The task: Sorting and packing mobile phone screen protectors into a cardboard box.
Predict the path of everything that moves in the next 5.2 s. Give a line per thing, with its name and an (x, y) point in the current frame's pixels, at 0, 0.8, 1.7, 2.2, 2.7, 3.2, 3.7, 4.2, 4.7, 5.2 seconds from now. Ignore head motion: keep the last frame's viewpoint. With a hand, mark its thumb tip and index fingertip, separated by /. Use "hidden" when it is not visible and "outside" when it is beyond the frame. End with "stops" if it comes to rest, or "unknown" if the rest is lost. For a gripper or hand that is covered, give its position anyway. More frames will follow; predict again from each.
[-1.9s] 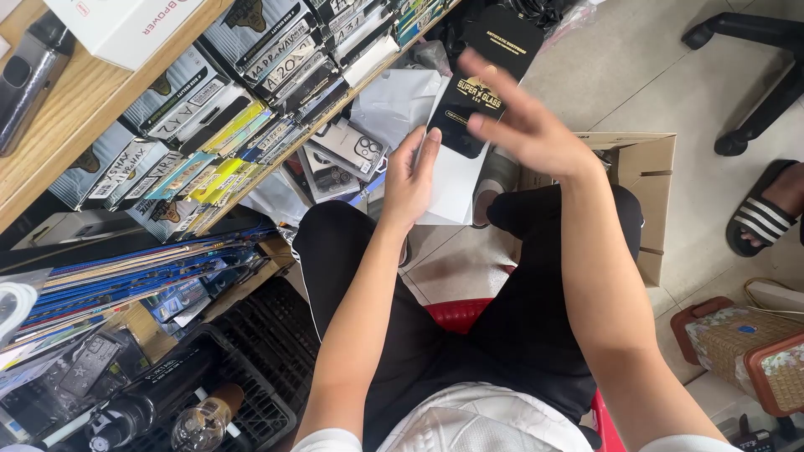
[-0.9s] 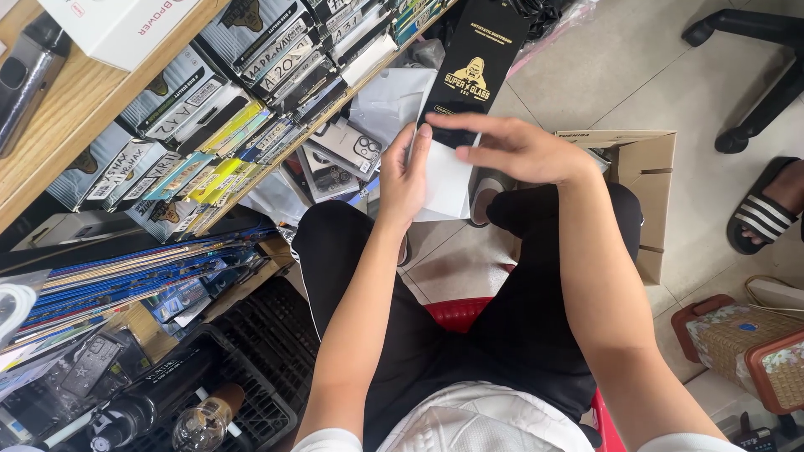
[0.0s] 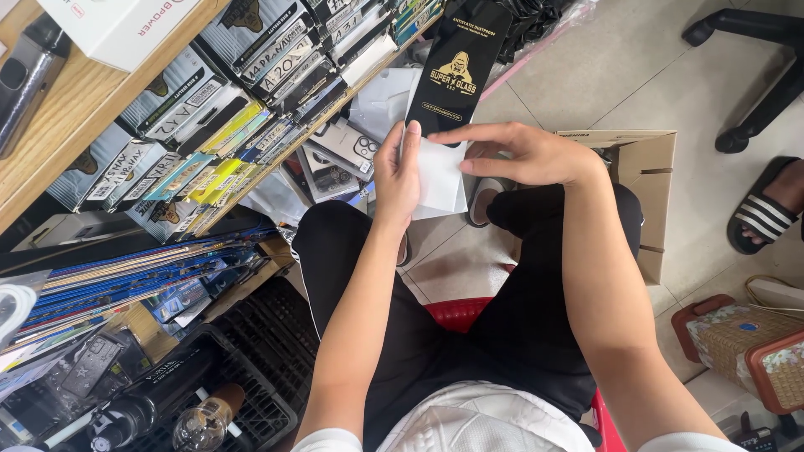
black Super X Glass screen protector: (459, 69) (485, 82) (492, 87) (481, 82) (481, 80) (494, 77) (515, 60) (503, 65) (492, 78) (479, 95)
white translucent sleeve: (437, 173) (451, 182) (454, 184) (447, 184) (451, 180) stops
left hand: (414, 127)/(432, 132) (437, 132)/(450, 145) (441, 136)/(455, 146) (432, 131)/(446, 129) (431, 131)/(448, 138) (431, 134)/(442, 127) (437, 134)/(445, 153) (441, 135)/(450, 144) (436, 133)/(452, 139) (439, 134)/(449, 148)
right hand: (460, 169)/(429, 139) (499, 78)/(527, 4) (508, 66)/(533, 2) (456, 171)/(426, 122) (509, 69)/(539, 8) (497, 82)/(490, 59) (519, 63)/(520, 38) (510, 70)/(509, 48) (497, 90)/(486, 83) (488, 100)/(483, 79)

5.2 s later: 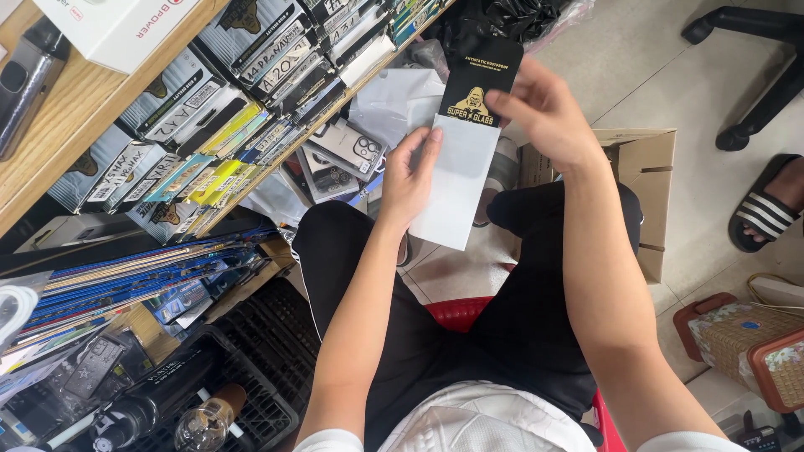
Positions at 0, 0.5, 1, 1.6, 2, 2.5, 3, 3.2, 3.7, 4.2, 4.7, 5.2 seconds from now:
black Super X Glass screen protector: (477, 93) (479, 96) (477, 98) (464, 111) hidden hidden hidden hidden hidden hidden hidden hidden
white translucent sleeve: (455, 182) (455, 186) (454, 186) (453, 184) (451, 184) (503, 121) (643, 168) (619, 195) (619, 209) hidden hidden hidden
stack of white sleeves: hidden hidden hidden hidden (436, 109) (439, 159) (449, 160) (455, 161) (453, 161) (451, 155) (448, 153) (461, 141)
left hand: (438, 132)/(448, 146) (438, 133)/(447, 150) (437, 134)/(445, 152) (434, 132)/(445, 149) (435, 135)/(444, 146) (436, 132)/(452, 134) (445, 135)/(460, 139) (450, 135)/(463, 141) (449, 139)/(464, 137) (446, 142)/(453, 133) (450, 142)/(435, 114) (447, 138)/(444, 128)
right hand: (487, 97)/(482, 77) (499, 84)/(498, 46) (496, 86)/(497, 42) (480, 108)/(468, 95) (471, 138)/(463, 127) (543, 77)/(550, 56) (675, 170)/(678, 172) (649, 205)/(650, 202) (609, 227)/(616, 219) (610, 76)/(600, 68) (465, 89)/(458, 83) (500, 64)/(502, 67)

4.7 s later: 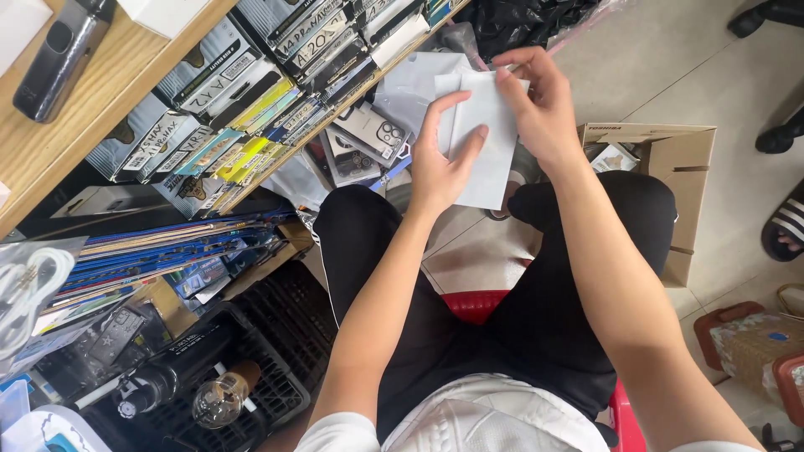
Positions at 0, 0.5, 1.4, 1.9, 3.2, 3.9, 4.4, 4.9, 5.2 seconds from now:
stack of white sleeves: (480, 138) (493, 126) (493, 132) (503, 131) (477, 152) (475, 149) (479, 155) (458, 140) (466, 143)
black Super X Glass screen protector: hidden hidden hidden (549, 51) (513, 69) (511, 61) (513, 66) (477, 46) (485, 50)
left hand: (483, 126)/(469, 97) (480, 122)/(476, 113) (482, 123)/(483, 140) (487, 128)/(495, 132) (468, 116)/(480, 128) (463, 114)/(476, 122) (466, 115)/(473, 140) (437, 103)/(455, 100) (442, 107)/(462, 104)
right hand: (502, 71)/(495, 66) (542, 45)/(543, 49) (521, 67)/(522, 75) (564, 42)/(551, 53) (511, 76)/(501, 35) (517, 72)/(520, 18) (534, 57)/outside (473, 148)/(446, 127) (516, 81)/(492, 62)

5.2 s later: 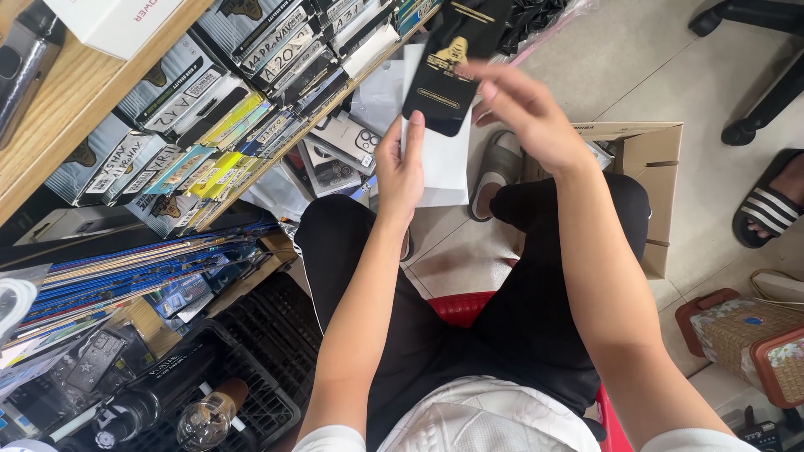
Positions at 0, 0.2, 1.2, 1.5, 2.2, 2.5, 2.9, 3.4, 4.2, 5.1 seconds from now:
stack of white sleeves: (441, 151) (453, 163) (450, 163) (453, 163) (441, 153) (446, 156) (440, 154) (435, 148) (449, 161) (450, 164)
black Super X Glass screen protector: (454, 59) (482, 72) (476, 75) (480, 74) (458, 66) (464, 67) (453, 63) (441, 55) (478, 75) (478, 77)
left hand: (415, 117)/(435, 112) (437, 124)/(441, 152) (434, 123)/(429, 156) (435, 123)/(449, 131) (420, 115)/(435, 110) (423, 117)/(440, 132) (412, 115)/(431, 104) (404, 114)/(410, 146) (432, 113)/(449, 115) (431, 122)/(447, 117)
right hand: (485, 89)/(461, 72) (506, 62)/(531, 2) (455, 139)/(435, 86) (463, 119)/(445, 77) (456, 147)/(433, 134) (481, 90)/(466, 63) (475, 104)/(459, 66) (460, 132)/(446, 133) (452, 150)/(425, 113) (452, 150)/(422, 115)

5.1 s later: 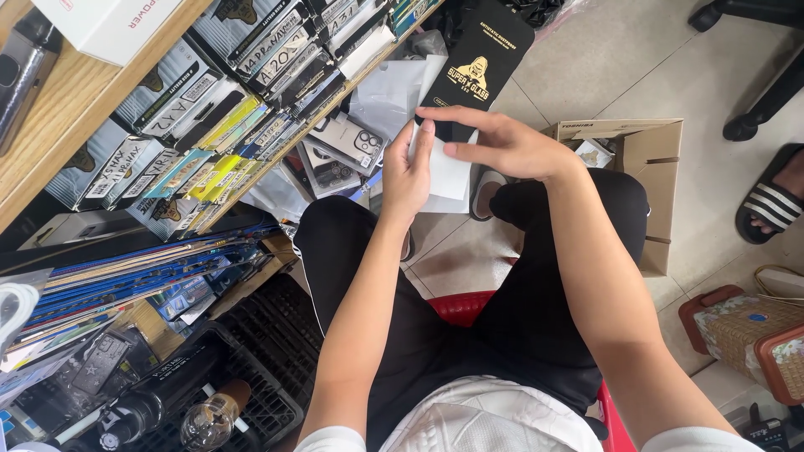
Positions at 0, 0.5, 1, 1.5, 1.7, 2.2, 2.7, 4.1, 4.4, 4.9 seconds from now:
stack of white sleeves: (447, 163) (451, 163) (449, 161) (437, 153) (434, 150) (446, 161) stops
black Super X Glass screen protector: (474, 77) (477, 76) (476, 73) (451, 66) (445, 60) (471, 71) (478, 77) stops
left hand: (427, 122)/(443, 116) (431, 123)/(448, 130) (429, 121)/(448, 120) (409, 117)/(413, 148) (405, 116)/(418, 138) (424, 120)/(443, 112) (432, 124)/(446, 138) (428, 122)/(446, 120) (433, 124)/(438, 151) (430, 123)/(441, 144)
right hand: (448, 149)/(418, 115) (480, 82)/(502, 11) (470, 97)/(468, 38) (454, 142)/(429, 96) (452, 165)/(421, 145) (492, 71)/(517, 3) (459, 115)/(456, 50) (484, 79)/(505, 7) (483, 75)/outside (454, 125)/(443, 64)

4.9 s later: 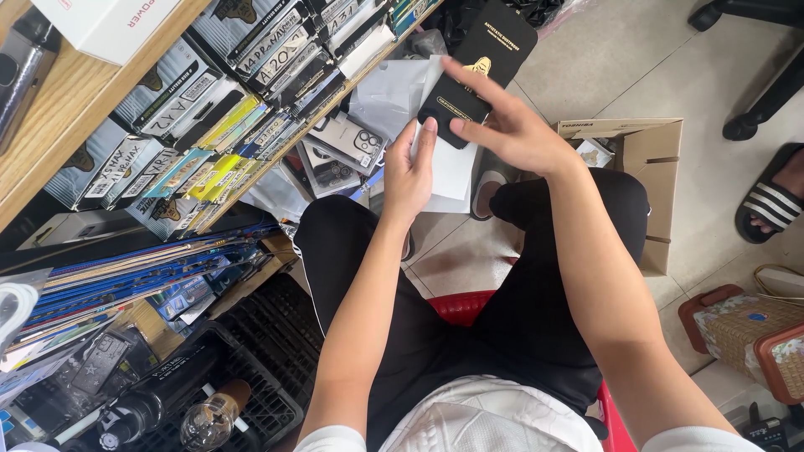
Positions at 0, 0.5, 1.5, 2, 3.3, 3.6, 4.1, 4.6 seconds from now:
stack of white sleeves: (450, 163) (449, 163) (450, 163) (435, 153) (441, 173) stops
black Super X Glass screen protector: (476, 75) (474, 74) (475, 76) (448, 61) (445, 92) (451, 87) stops
left hand: (430, 122)/(441, 142) (426, 127)/(441, 138) (430, 121)/(448, 126) (410, 117)/(431, 125) (412, 119)/(425, 145) (418, 115)/(416, 152) (414, 122)/(433, 126) (417, 114)/(431, 141)
right hand: (454, 124)/(443, 63) (451, 127)/(430, 88) (491, 67)/(528, 0) (447, 143)/(424, 128) (533, 52)/(512, 38) outside/(777, 422) (718, 327)/(627, 362) (782, 184)/(551, 300)

